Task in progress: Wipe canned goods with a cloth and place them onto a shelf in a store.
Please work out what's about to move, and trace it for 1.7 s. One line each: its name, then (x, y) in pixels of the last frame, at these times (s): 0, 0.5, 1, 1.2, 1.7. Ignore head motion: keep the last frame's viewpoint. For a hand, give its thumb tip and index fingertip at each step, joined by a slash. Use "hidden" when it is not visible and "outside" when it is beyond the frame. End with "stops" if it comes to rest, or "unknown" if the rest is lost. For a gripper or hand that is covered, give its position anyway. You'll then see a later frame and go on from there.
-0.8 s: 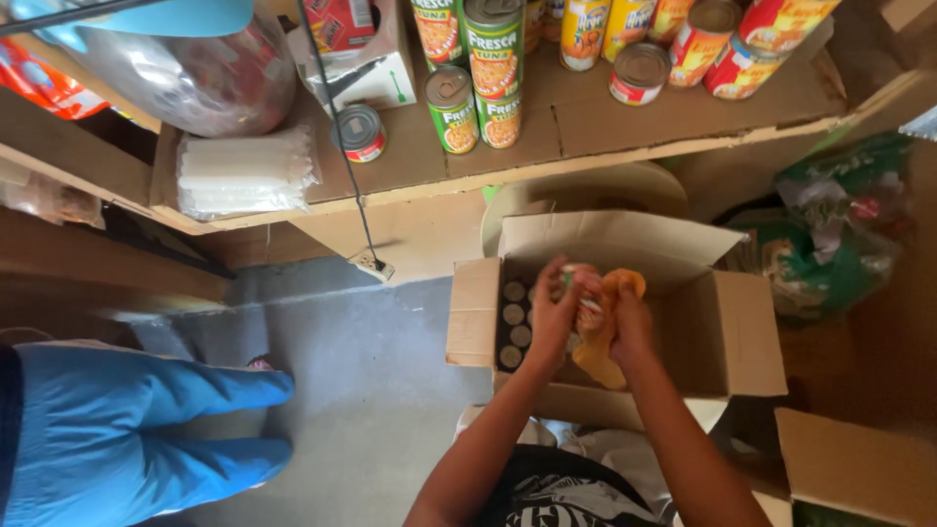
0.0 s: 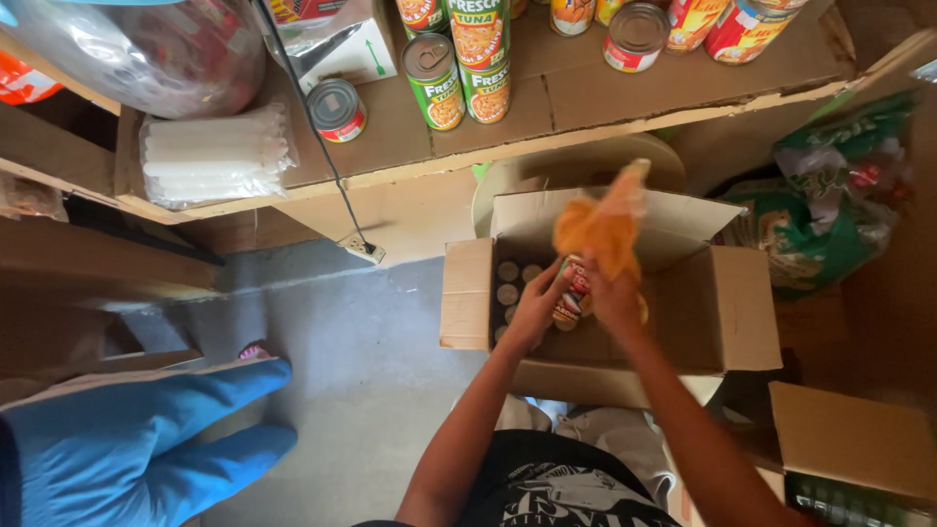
orange cloth: (603, 231) (623, 246) (598, 245) (612, 252) (569, 291)
left hand: (573, 277)/(573, 258) (559, 264)/(584, 265) (551, 261)/(568, 262) (567, 278)/(589, 280) (520, 274)/(532, 258)
right hand: (594, 250)/(595, 244) (662, 211)/(652, 214) (593, 227)/(591, 234) (643, 214)/(609, 225) (622, 266)/(602, 258)

